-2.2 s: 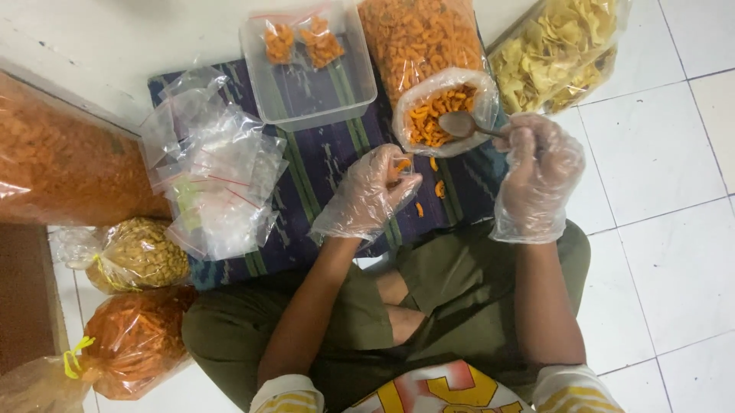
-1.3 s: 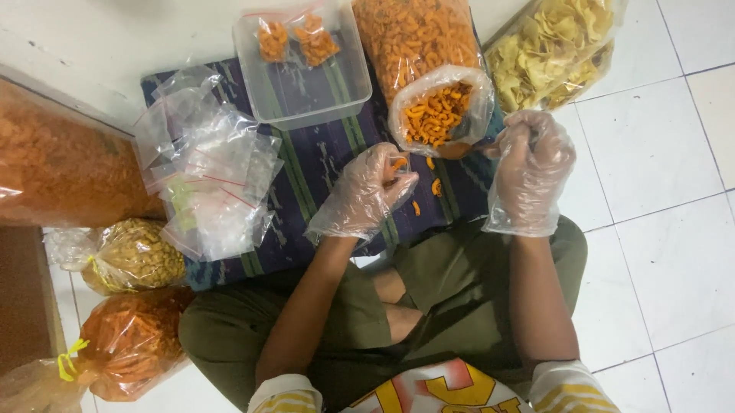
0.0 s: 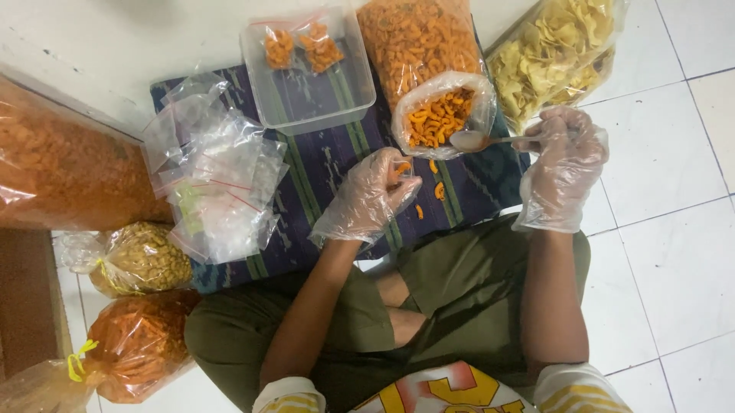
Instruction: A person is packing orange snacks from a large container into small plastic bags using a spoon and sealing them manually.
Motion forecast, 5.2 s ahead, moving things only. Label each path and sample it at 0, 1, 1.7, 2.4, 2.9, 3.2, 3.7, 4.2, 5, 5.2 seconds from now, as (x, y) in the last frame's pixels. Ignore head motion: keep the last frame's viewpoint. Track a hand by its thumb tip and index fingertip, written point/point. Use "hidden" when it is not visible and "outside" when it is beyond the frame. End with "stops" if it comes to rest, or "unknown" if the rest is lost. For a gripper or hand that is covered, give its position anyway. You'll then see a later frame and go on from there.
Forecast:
metal spoon: (501, 140) (492, 134) (453, 164) (487, 140) (477, 145) (481, 141) (492, 133) (468, 156) (477, 142) (491, 138)
left hand: (417, 181)/(402, 169) (421, 181)/(405, 163) (416, 180)/(397, 173) (407, 172)/(397, 150) (420, 176)/(404, 162) stops
right hand: (554, 113)/(541, 115) (538, 117)/(543, 109) (508, 161)/(495, 167) (556, 130)/(537, 130) (509, 124)/(498, 124) (520, 121)/(519, 117) (538, 115)/(541, 111) (533, 136)/(515, 139) (504, 129)/(496, 128) (527, 125)/(516, 124)

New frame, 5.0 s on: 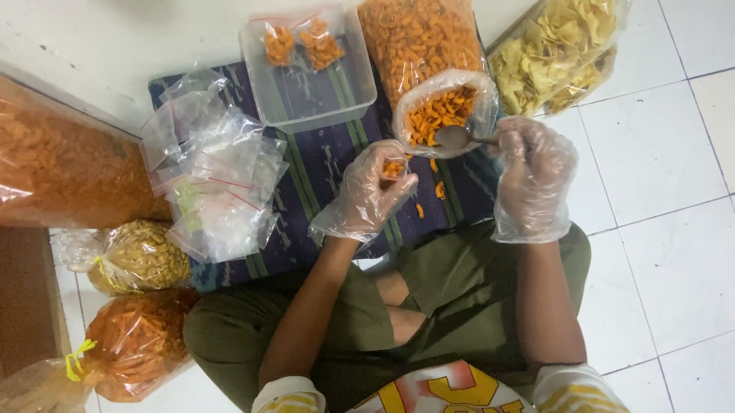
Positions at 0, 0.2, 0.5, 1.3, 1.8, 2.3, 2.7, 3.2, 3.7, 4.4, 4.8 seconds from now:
metal spoon: (479, 140) (493, 136) (478, 139) (486, 146) (467, 154) (486, 135) (491, 134) (480, 137) (483, 136) (483, 137) (491, 137)
right hand: (507, 128)/(498, 126) (530, 123)/(519, 122) (512, 123)/(502, 122) (561, 118)/(540, 123) (545, 147)/(522, 151) (529, 124)/(513, 126) (528, 120)/(516, 120) (528, 116)/(521, 116) (526, 116)/(525, 111) (527, 121)/(525, 116) (543, 112)/(541, 111)

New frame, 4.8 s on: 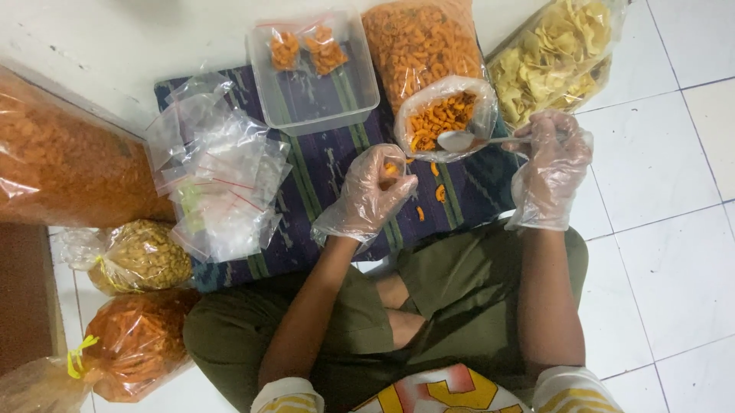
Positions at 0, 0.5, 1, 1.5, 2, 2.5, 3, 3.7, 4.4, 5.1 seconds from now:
metal spoon: (489, 141) (472, 147) (478, 143) (485, 147) (480, 142) (471, 147) (480, 142) (485, 137) (473, 160) (490, 147)
left hand: (420, 175)/(401, 163) (422, 177)/(405, 163) (421, 177)/(402, 164) (417, 177)/(409, 165) (427, 178)/(409, 160) (420, 179)/(407, 158) (418, 177)/(406, 163) (426, 180)/(410, 164) (422, 183)/(416, 158) (421, 180)/(406, 163)
right hand: (539, 118)/(538, 117) (516, 127)/(513, 123) (522, 122)/(520, 122) (548, 119)/(538, 128) (561, 151)/(548, 153) (506, 128)/(495, 132) (520, 121)/(518, 119) (527, 117)/(529, 116) (548, 141)/(527, 143) (530, 127)/(514, 125)

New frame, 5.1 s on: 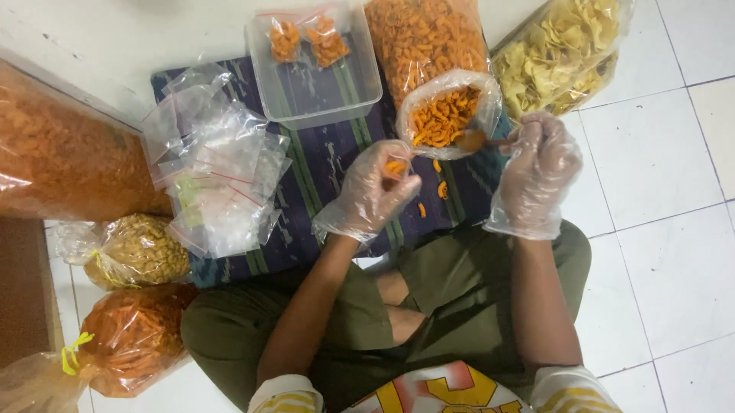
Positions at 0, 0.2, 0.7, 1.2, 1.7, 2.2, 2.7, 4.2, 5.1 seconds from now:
metal spoon: (495, 143) (484, 141) (500, 133) (482, 154) (481, 146) (497, 136) (481, 143) (487, 144) (491, 146)
small zip bag of orange snacks: (395, 169) (393, 169) (383, 161) (396, 169) (394, 168) (391, 170) (396, 171) (400, 170) (380, 168)
left hand: (424, 177)/(410, 159) (422, 176)/(408, 161) (408, 168)/(398, 158) (418, 177)/(410, 162) (423, 176)/(408, 159) (420, 177)/(404, 161) (425, 180)/(409, 161) (427, 179)/(408, 160) (402, 169)/(385, 154)
right hand: (537, 124)/(521, 121) (530, 119)/(522, 116) (557, 115)/(557, 109) (562, 129)/(540, 133) (549, 147)/(530, 145) (545, 122)/(524, 126) (528, 120)/(512, 123) (561, 141)/(535, 146) (542, 117)/(558, 103)

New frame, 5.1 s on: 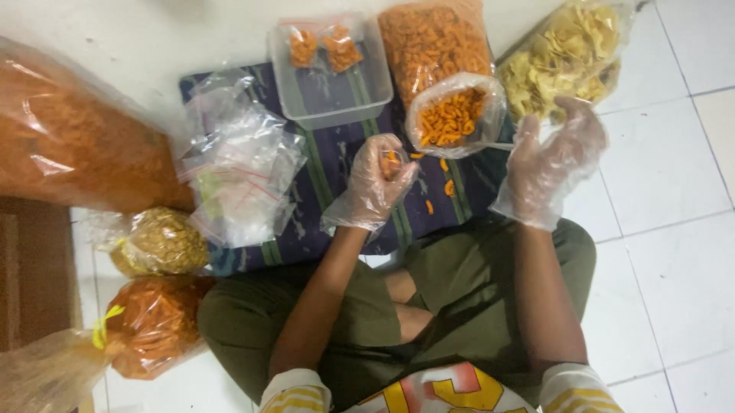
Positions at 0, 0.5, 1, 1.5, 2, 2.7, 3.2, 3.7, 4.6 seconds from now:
small zip bag of orange snacks: (390, 163) (362, 171) (370, 179) (386, 174) (365, 176) (369, 180) (373, 182) (365, 180) (362, 171)
left hand: (411, 164)/(395, 150) (389, 167)/(364, 156) (348, 167)/(350, 160) (353, 166)/(352, 172) (358, 164)/(354, 166) (371, 163)/(363, 162) (367, 160)/(365, 161) (359, 154)/(361, 158) (356, 149)/(359, 152)
right hand: (543, 115)/(557, 101) (374, 166)/(372, 156) (384, 174)/(384, 171) (393, 158)/(392, 157) (375, 159)/(379, 164) (368, 163)/(369, 157) (374, 156)/(376, 156) (376, 158)/(372, 153) (378, 151)/(375, 148)

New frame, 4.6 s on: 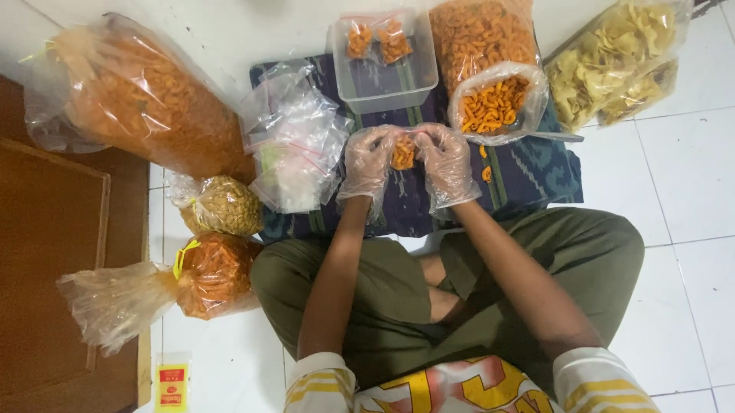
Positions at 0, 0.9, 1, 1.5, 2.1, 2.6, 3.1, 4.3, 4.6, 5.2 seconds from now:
small zip bag of orange snacks: (402, 150) (402, 151) (403, 149) (410, 148) (411, 146) (410, 145) (408, 144) (360, 49) hidden hidden
left hand: (398, 129)/(401, 132) (402, 124)/(402, 131) (402, 125)/(402, 132) (411, 122)/(409, 126) (412, 124)/(408, 127) (412, 126)/(409, 128) (409, 125)/(407, 126) (377, 121)/(391, 115) (377, 123)/(390, 117) (370, 126)/(385, 119)
right hand: (418, 132)/(416, 129) (419, 133)/(415, 130) (418, 133)/(416, 129) (421, 130)/(418, 127) (420, 127)/(419, 123) (417, 127)/(416, 124) (416, 125)/(415, 123) (368, 26)/(364, 25) (368, 26)/(371, 32) (371, 38)/(360, 36)

